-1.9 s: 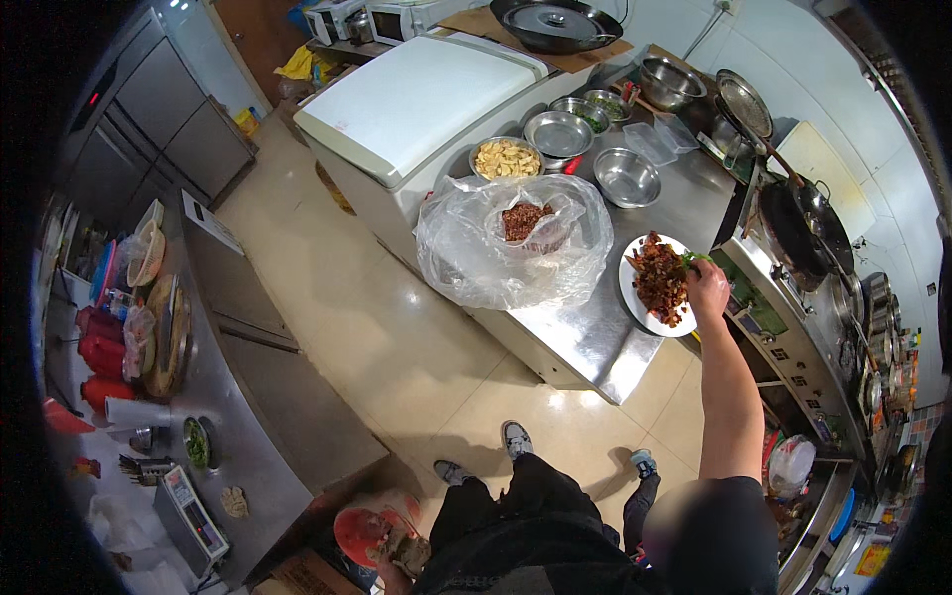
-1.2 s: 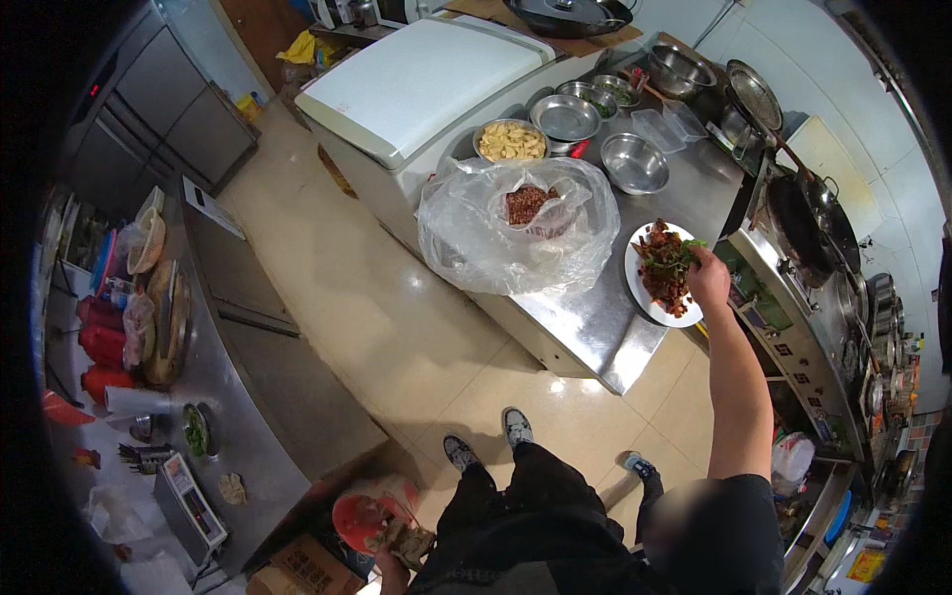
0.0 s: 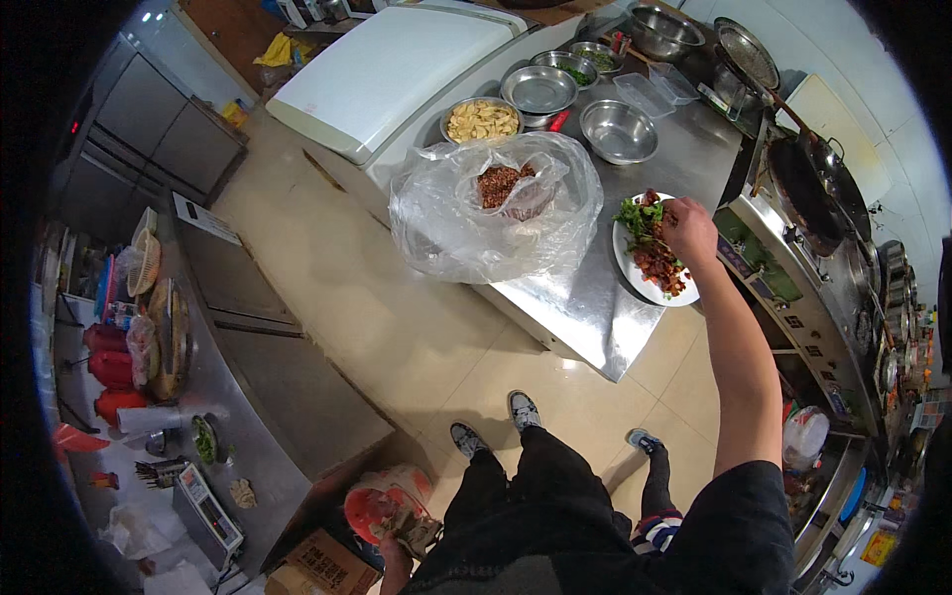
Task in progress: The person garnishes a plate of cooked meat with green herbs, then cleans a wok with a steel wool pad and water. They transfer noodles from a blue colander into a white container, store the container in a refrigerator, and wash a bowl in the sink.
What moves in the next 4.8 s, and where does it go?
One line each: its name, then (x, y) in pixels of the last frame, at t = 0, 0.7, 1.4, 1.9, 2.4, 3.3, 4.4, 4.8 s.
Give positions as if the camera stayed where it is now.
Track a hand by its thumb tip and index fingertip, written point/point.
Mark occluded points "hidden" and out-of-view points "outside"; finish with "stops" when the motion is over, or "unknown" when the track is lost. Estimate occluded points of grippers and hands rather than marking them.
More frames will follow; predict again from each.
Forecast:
green herbs: (641, 222) (655, 227) stops
beige cloth rag: (409, 528) (411, 532) (406, 514) (407, 513) (401, 508) (596, 389) (826, 239) (820, 235)
steel ladle with dark wooden grip: hidden hidden hidden hidden hidden (852, 216) (867, 221) (886, 290)
left hand: (392, 529)/(392, 516) (398, 532)/(399, 520) (396, 514)/(398, 502) (396, 513)/(401, 504) (383, 498)/(394, 493) (579, 397)/(576, 372) (827, 219)/(826, 231) (819, 219)/(816, 224)
right hand: (671, 223)/(667, 205) (689, 204)/(688, 197) (699, 226)/(702, 220) (719, 208)/(724, 202) (715, 229)/(720, 234) (790, 386)/(784, 389) (879, 242)/(868, 239) (882, 318)/(882, 315)

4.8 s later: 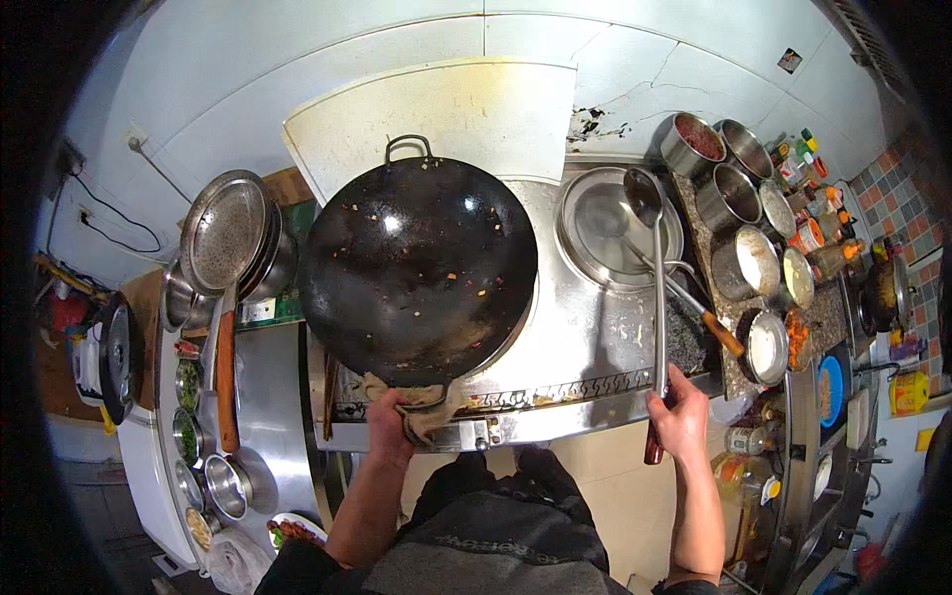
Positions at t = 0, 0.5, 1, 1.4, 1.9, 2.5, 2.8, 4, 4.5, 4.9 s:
beige cloth rag: (422, 405) (426, 414) (439, 412) (432, 412) (427, 412) (426, 414) (422, 416) (421, 413) (423, 416) (424, 445)
steel ladle with dark wooden grip: (657, 305) (643, 294) (615, 315) (557, 371) (639, 312) (644, 298) (571, 331) (626, 292) (571, 351) (491, 355)
left hand: (399, 394)/(412, 388) (390, 383)/(406, 376) (411, 395)/(428, 389) (409, 394)/(428, 385) (399, 397)/(412, 391) (402, 396)/(414, 399) (402, 397)/(413, 391) (403, 393)/(420, 381) (400, 385)/(428, 382) (405, 436)/(429, 425)
right hand: (652, 399)/(665, 368) (668, 334)/(646, 329) (686, 428)/(645, 404) (605, 487)/(593, 455) (639, 380)/(637, 375) (690, 380)/(658, 364) (634, 433)/(596, 411) (659, 331)/(637, 326) (620, 453)/(593, 427) (505, 447)/(500, 422)

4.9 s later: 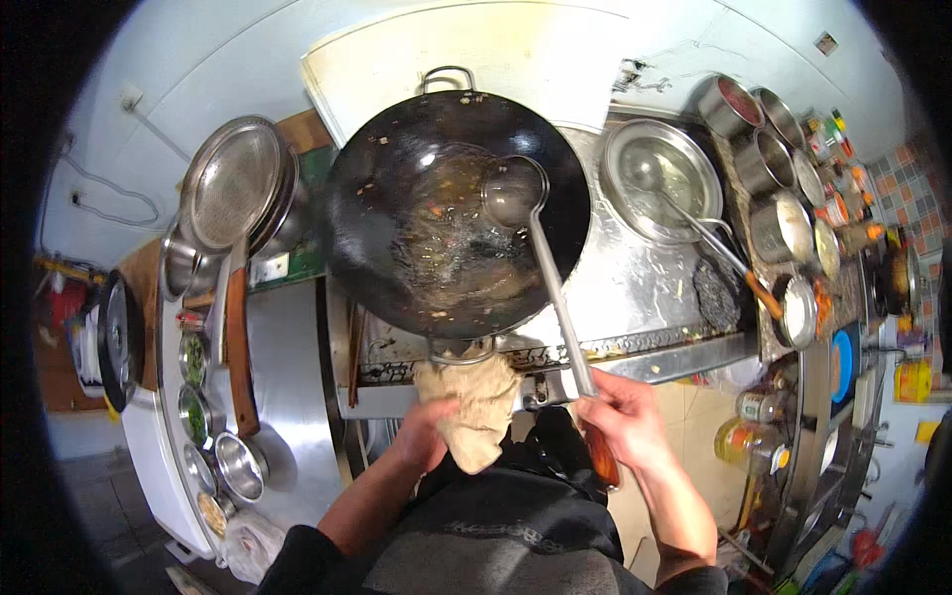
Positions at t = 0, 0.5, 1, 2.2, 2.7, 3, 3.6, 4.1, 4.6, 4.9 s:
beige cloth rag: (473, 406) (527, 405) (435, 440) (381, 444) (397, 395) (393, 397) (618, 234) (679, 205) (416, 431) (494, 374)
steel ladle with dark wooden grip: (555, 302) (486, 295) (437, 306) (423, 288) (404, 256) (410, 233) (645, 185) (671, 240) stops
steel wool pad: (714, 292) (714, 292) (681, 294) (464, 167) (481, 230) (475, 227) (497, 260) (493, 268) (453, 159) (387, 257)
left hand: (454, 397)/(476, 383) (508, 384)/(515, 376) (444, 434)/(426, 402) (392, 464)/(376, 415) (414, 417)/(371, 369) (404, 416)/(372, 364) (610, 256)/(600, 239) (665, 248)/(640, 216) (406, 433)/(425, 421) (475, 341)/(494, 337)
right hand: (576, 404)/(567, 376) (650, 306)/(661, 288) (687, 291)/(697, 263) (457, 150)/(457, 143) (451, 269)/(449, 209) (438, 249)/(441, 199) (469, 310)/(461, 262) (461, 308)/(440, 256) (423, 179)/(434, 137) (381, 270)/(376, 230)

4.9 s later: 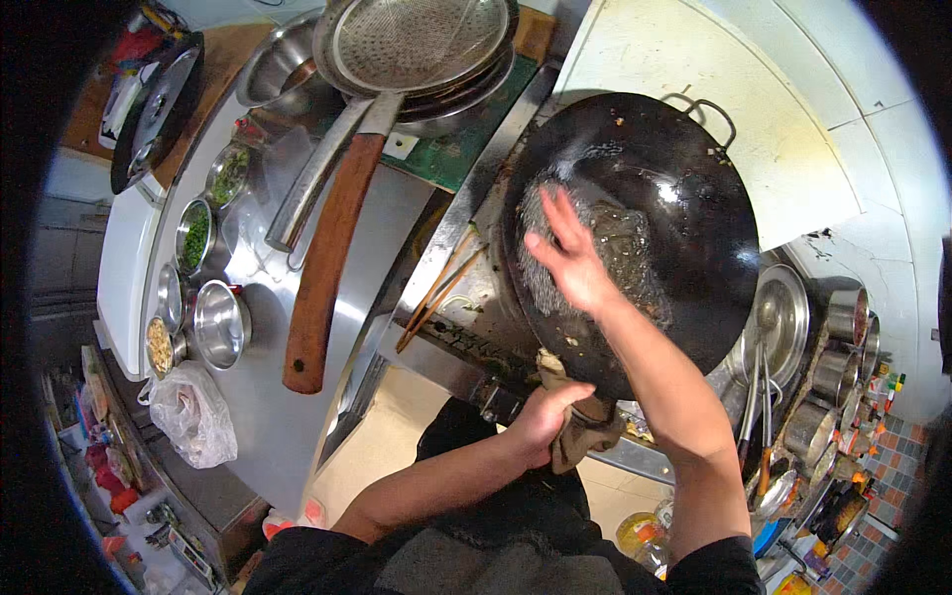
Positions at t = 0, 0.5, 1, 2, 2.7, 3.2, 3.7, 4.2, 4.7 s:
beige cloth rag: (582, 425) (573, 426) (565, 425) (575, 420) (572, 424) (558, 452) (605, 459) (585, 436) (562, 422)
black wok: (631, 245) (623, 252) (625, 251) (625, 247) (627, 250) (639, 262) (692, 259) (705, 257) (643, 250)
steel wool pad: (556, 245) (609, 269) (624, 140) (636, 167) (588, 246) (718, 363) (679, 384) (683, 403) (683, 403)
left hand: (585, 386)/(600, 390) (568, 404)/(578, 407) (564, 407)/(574, 394) (579, 407)/(584, 413) (566, 388)/(589, 398) (560, 435)/(577, 410) (612, 443)/(623, 409) (586, 434)/(592, 405) (563, 388)/(570, 393)
right hand: (531, 245)/(547, 196) (565, 300)/(572, 251) (572, 133)/(629, 102) (579, 159)/(623, 128) (528, 260)/(537, 209) (715, 371)/(722, 345) (674, 335)/(668, 327) (745, 382)/(751, 377) (746, 409)/(736, 401)

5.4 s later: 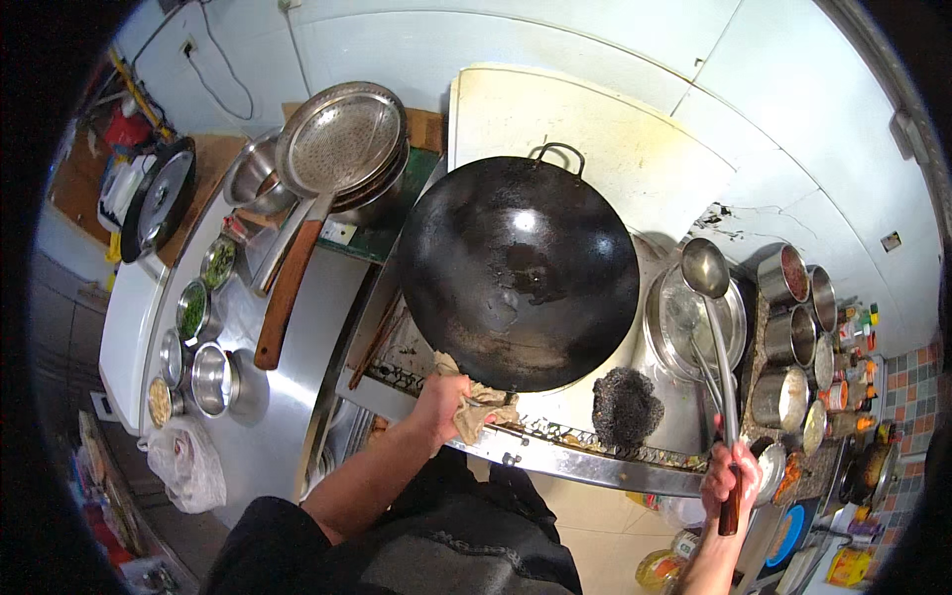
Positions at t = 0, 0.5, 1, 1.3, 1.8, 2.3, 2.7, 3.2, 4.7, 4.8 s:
beige cloth rag: (479, 405) (485, 411) (473, 443) (501, 440) (529, 396) (499, 421) (468, 429) (574, 463) (525, 448) (486, 440)
black wok: (518, 274) (519, 280) (519, 305) (548, 286) (606, 285) (513, 290) (518, 277) stops
steel ladle with dark wooden grip: (723, 372) (641, 403) (661, 341) (642, 336) (656, 362) (703, 389) (700, 382) (699, 353) (707, 380) (710, 362)
left hand: (469, 388)/(474, 389) (472, 389)/(480, 392) (460, 412)/(470, 412) (499, 413)/(502, 408) (545, 432)/(529, 415) (487, 402)/(490, 407) (468, 430)/(471, 407) (562, 499)/(583, 466) (515, 472)/(518, 469) (480, 457)/(485, 448)
right hand: (743, 447)/(720, 420) (661, 502)/(659, 461) (680, 441)/(689, 400) (671, 429)/(675, 390) (669, 447)/(676, 411) (702, 457)/(709, 428) (713, 413)/(713, 415) (707, 391)/(706, 372) (734, 410)/(725, 416) (737, 403)/(727, 405)

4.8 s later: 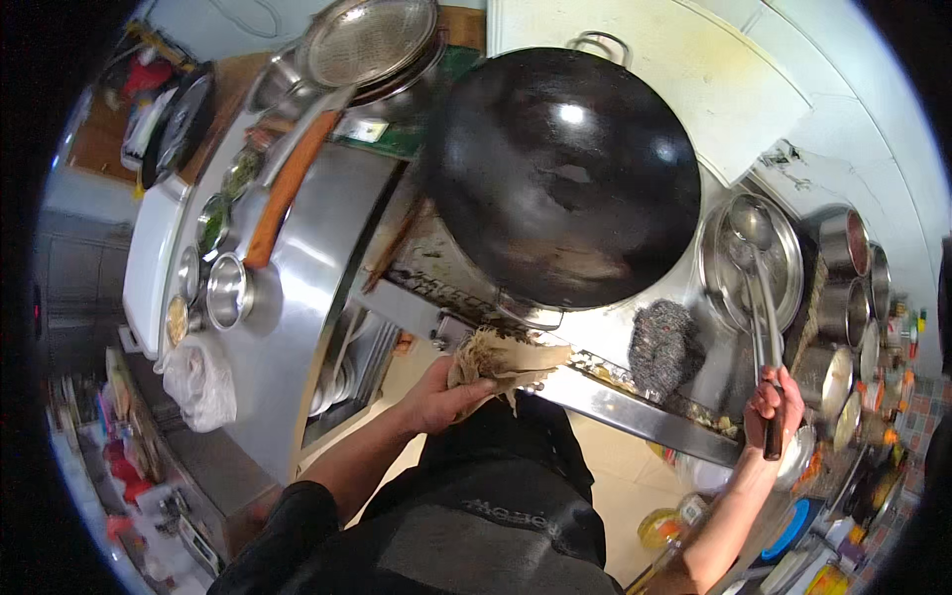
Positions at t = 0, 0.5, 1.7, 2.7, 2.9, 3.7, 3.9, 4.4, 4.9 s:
beige cloth rag: (504, 361) (413, 390) (431, 391) (425, 352) (420, 351) (407, 349) (450, 385) (636, 411) (712, 441)
steel ladle with dark wooden grip: (768, 312) (746, 289) (733, 305) (733, 325) stops
left hand: (494, 381)/(502, 370) (406, 396)/(405, 395) (429, 380)/(436, 381) (422, 323)/(434, 322) (409, 324)/(418, 320) (412, 348)/(414, 336) (442, 401)/(443, 387) (619, 444)/(647, 418) (686, 454)/(716, 444)
right hand: (787, 369)/(776, 369) (731, 361)/(747, 329) (751, 347)/(740, 361) (619, 395)/(636, 376) (559, 380)/(577, 360) (621, 425)/(638, 407) (650, 454)/(665, 437) (669, 530)/(686, 518) (642, 505)/(647, 495)

